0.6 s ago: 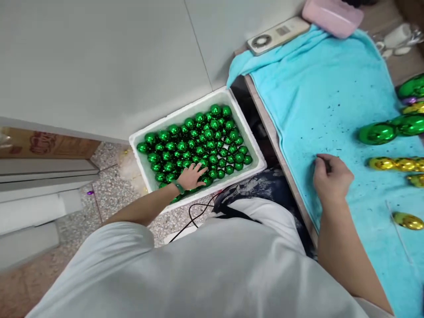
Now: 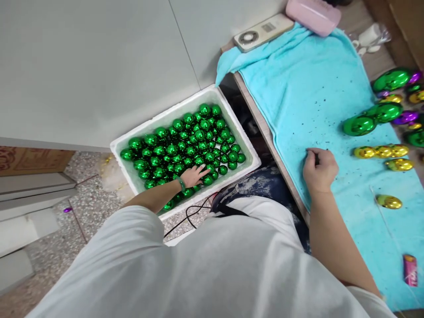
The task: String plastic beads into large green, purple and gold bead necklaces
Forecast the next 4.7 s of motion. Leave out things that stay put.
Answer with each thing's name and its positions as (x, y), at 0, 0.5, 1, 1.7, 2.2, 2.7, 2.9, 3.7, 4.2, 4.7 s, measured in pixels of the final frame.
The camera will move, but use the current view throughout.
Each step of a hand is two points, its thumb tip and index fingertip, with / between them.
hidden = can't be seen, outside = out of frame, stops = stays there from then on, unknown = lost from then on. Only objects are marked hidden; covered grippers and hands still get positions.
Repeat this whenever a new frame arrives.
bunch of large green beads: hidden hidden hidden (227, 159) (227, 163) (244, 133) (324, 98) (364, 142) stops
gold bead: (389, 201) (389, 201) (389, 201) (389, 201) (389, 201) (389, 201) (389, 201) (389, 201) (398, 203) (380, 173)
left hand: (202, 182)/(209, 171) (209, 178)/(210, 156) (221, 168)/(219, 153) (229, 157)/(228, 156) (228, 153)/(233, 158) (247, 125)/(247, 128) (342, 97)/(332, 92) (351, 97)/(352, 86) (363, 90)/(363, 76) outside
right hand: (310, 154)/(306, 152) (310, 153)/(306, 151) (310, 153)/(306, 151) (234, 162)/(233, 159) (228, 173)/(232, 161) (258, 149)/(258, 138) (324, 121)/(323, 109) (414, 201)/(398, 188) (400, 198)/(404, 191) (395, 180)/(390, 174)

